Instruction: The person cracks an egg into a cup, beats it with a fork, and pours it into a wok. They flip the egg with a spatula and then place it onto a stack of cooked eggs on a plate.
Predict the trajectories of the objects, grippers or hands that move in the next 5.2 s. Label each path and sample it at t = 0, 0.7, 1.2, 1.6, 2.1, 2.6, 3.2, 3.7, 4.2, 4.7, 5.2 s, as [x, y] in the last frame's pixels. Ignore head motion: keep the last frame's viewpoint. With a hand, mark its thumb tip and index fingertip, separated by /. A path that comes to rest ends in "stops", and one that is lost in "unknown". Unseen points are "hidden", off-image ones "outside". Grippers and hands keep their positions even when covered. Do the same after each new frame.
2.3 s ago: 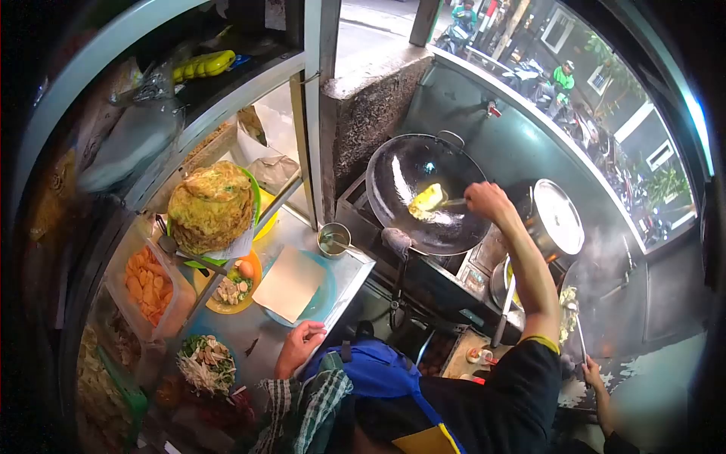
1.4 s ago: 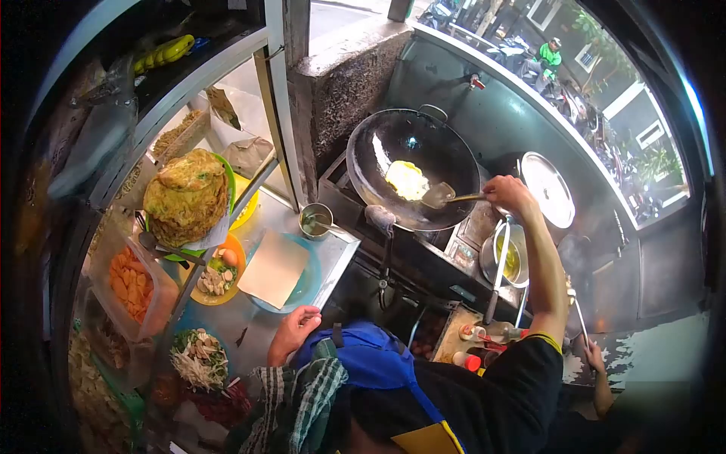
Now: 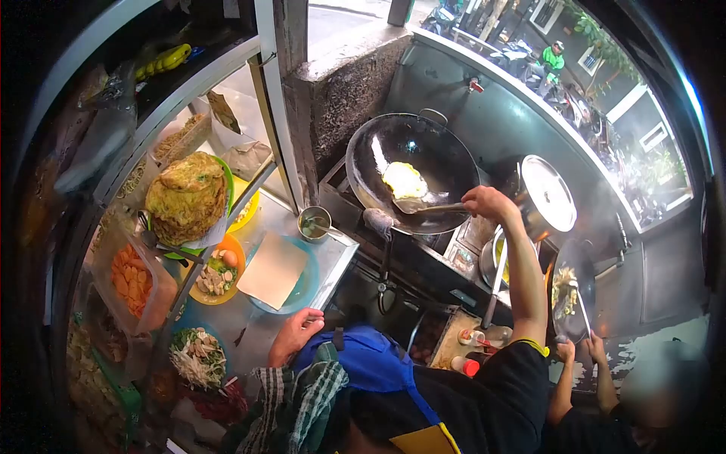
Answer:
metal wok spatula: [431, 208] [452, 187] [457, 192] [433, 195] [451, 179] [438, 183] [434, 181] [426, 203] [450, 188] [444, 175] [422, 172]
right hand: [467, 206]/[464, 202] [478, 195]/[475, 189] [489, 193]/[483, 189] [471, 199]/[467, 193] [481, 189]/[476, 182] [472, 191]/[467, 184] [468, 190]/[464, 184] [469, 198]/[465, 194] [476, 193]/[474, 189] [467, 186]/[465, 183] [453, 186]/[450, 181]

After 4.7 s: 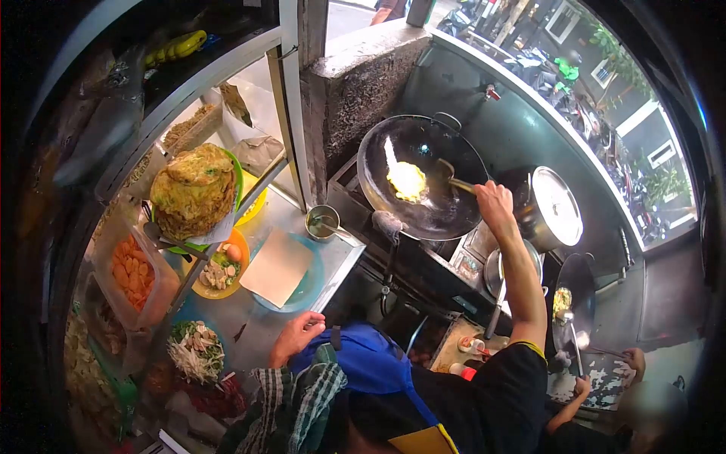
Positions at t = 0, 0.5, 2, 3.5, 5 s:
metal wok spatula: [458, 183] [436, 178] [436, 213] stops
yellow fried egg: [407, 182] [410, 188] [417, 193] stops
brown-shelled egg: [233, 252] [233, 252] [233, 246] [397, 276] [428, 423]
small metal cup: [322, 222] [322, 222] [322, 222] [336, 234] [416, 423]
metal fork: [334, 229] [334, 229] [334, 229] hidden [412, 418]
left hand: [323, 327]/[322, 320] [322, 326]/[321, 319] [295, 324]/[293, 320] [349, 256]/[326, 246] [402, 425]/[432, 405]
right hand: [479, 195]/[477, 192] [465, 194]/[462, 188] [242, 261]/[235, 255] [389, 279]/[391, 266] [421, 421]/[436, 418]

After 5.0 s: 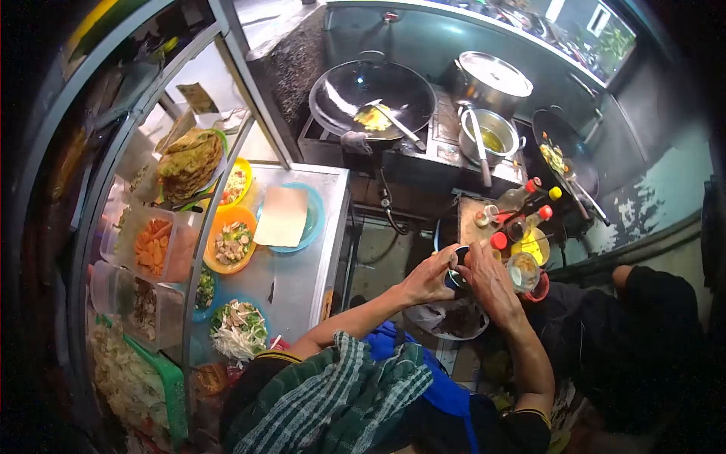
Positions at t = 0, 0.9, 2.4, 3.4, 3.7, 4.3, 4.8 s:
brown-shelled egg: [466, 261] [501, 271] hidden hidden hidden hidden hidden
small metal cup: [458, 275] [487, 287] [488, 289] [462, 276] [457, 269] [478, 268] [491, 267]
metal fork: [454, 276] [482, 299] [491, 296] [453, 288] [444, 284] [466, 268] hidden
small seasoning spoon: hidden hidden hidden [537, 284] [517, 277] [524, 274] [523, 270]
left hand: [450, 292]/[463, 248] [473, 308]/[483, 278] [471, 312]/[490, 269] [457, 298]/[464, 265] [451, 292]/[460, 273] [471, 287]/[472, 269] [484, 288]/[485, 266]
right hand: [462, 268]/[473, 257] [497, 274]/[508, 266] [520, 284]/[514, 284] [490, 299]/[485, 289] [518, 279]/[517, 280] [528, 279]/[525, 278] [522, 273]/[519, 275]

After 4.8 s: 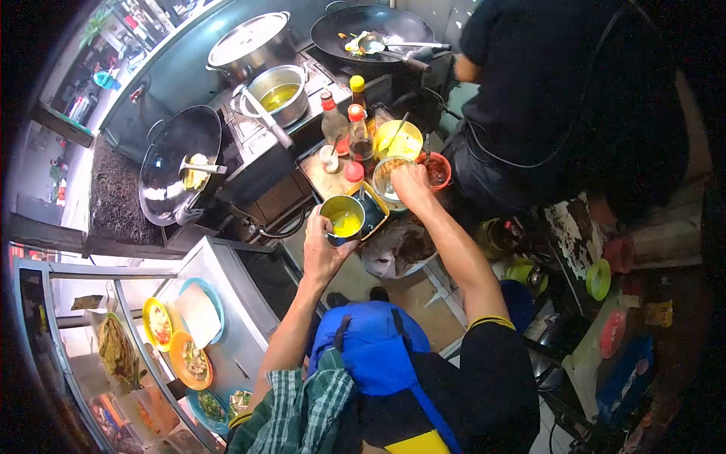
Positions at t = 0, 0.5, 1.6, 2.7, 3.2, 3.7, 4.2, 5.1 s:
small metal cup: [341, 218] [350, 209] [219, 276] [196, 449] [195, 445] [198, 446] [177, 415] [157, 336]
left hand: [355, 240]/[331, 224] [358, 229]/[337, 214] [242, 287]/[204, 273] [197, 436]/[201, 452] [200, 431]/[204, 451] [201, 434]/[202, 453] [186, 407]/[184, 422] [176, 339]/[151, 333]
right hand: [399, 179]/[400, 182] [420, 184]/[416, 179] [203, 268]/[206, 265] outside outside outside [174, 413]/[177, 411] [147, 329]/[149, 329]

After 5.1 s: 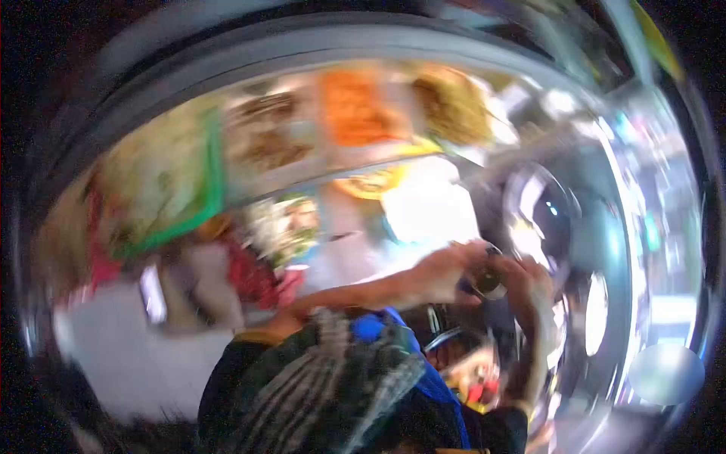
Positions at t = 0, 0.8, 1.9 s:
small metal cup: [485, 274] [536, 271] [523, 254]
left hand: [475, 307]/[492, 266] [526, 290]/[545, 256] [512, 272]/[529, 236]
right hand: [503, 275]/[496, 266] [550, 269]/[551, 262] [546, 258]/[546, 252]

